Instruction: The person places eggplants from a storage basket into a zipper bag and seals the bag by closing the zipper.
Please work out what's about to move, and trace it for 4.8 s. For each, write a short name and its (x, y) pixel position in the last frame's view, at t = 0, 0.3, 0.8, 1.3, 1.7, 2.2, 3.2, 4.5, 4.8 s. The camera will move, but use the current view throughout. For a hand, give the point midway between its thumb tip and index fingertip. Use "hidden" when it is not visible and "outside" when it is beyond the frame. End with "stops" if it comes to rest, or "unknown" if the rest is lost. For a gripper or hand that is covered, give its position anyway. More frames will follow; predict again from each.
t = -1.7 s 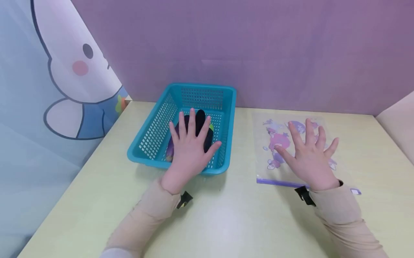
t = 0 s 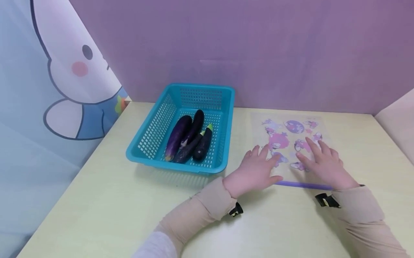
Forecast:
left hand: (281, 166) (275, 174) (264, 180) (263, 180) (263, 180) (263, 179) (261, 179) (260, 165) (259, 165)
right hand: (302, 145) (298, 149) (292, 173) (293, 178) (291, 178) (290, 177) (307, 171) (306, 157) (313, 154)

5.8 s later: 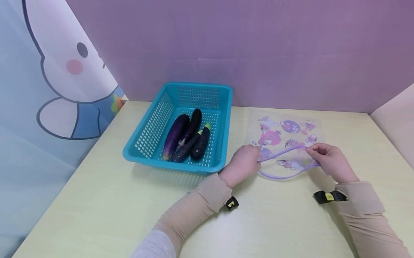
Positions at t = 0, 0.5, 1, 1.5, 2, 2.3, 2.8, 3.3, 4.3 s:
left hand: (257, 161) (260, 159) (265, 160) (268, 159) (265, 153) (257, 147) (247, 134) (240, 122) (225, 113)

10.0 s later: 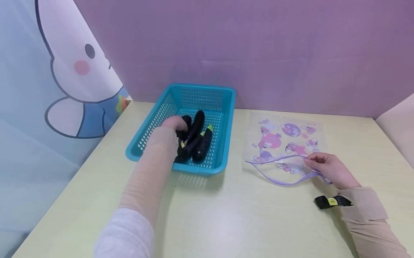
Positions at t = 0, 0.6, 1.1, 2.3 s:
large purple eggplant with pale stem: (179, 135) (179, 133) (180, 125) (188, 118)
left hand: (185, 129) (184, 125) (183, 118) (184, 106)

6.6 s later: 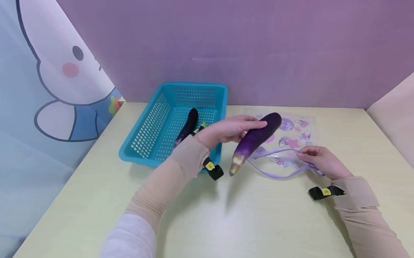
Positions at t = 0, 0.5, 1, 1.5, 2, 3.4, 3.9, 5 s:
clear cartoon-print zipper bag with purple zip: (282, 140) (281, 140) (281, 140) (281, 139) (281, 140) (277, 138) (275, 136) (273, 136)
large purple eggplant with pale stem: (254, 140) (255, 156) (255, 165) (256, 167) (259, 170) (275, 173) (277, 172) (281, 163)
left hand: (263, 126) (268, 146) (268, 157) (269, 161) (269, 165) (279, 163) (281, 163) (282, 150)
right hand: (297, 156) (296, 156) (297, 156) (296, 155) (295, 155) (295, 154) (295, 148) (295, 145)

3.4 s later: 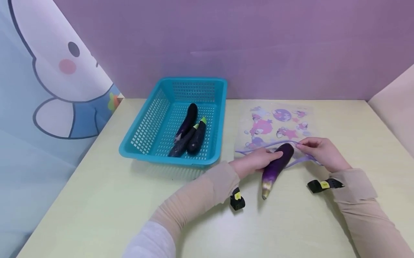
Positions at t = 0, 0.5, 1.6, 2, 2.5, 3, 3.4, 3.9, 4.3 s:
large purple eggplant with pale stem: (276, 167) (277, 166) (282, 157) (284, 153) (286, 148) (285, 139) (285, 135) (287, 131) (288, 129)
left hand: (279, 157) (281, 157) (282, 144) (286, 145) (288, 140) (285, 130) (284, 127) (286, 124) (286, 121)
right hand: (295, 147) (295, 142) (296, 138) (295, 140) (294, 141) (294, 142) (294, 142) (292, 145) (291, 147)

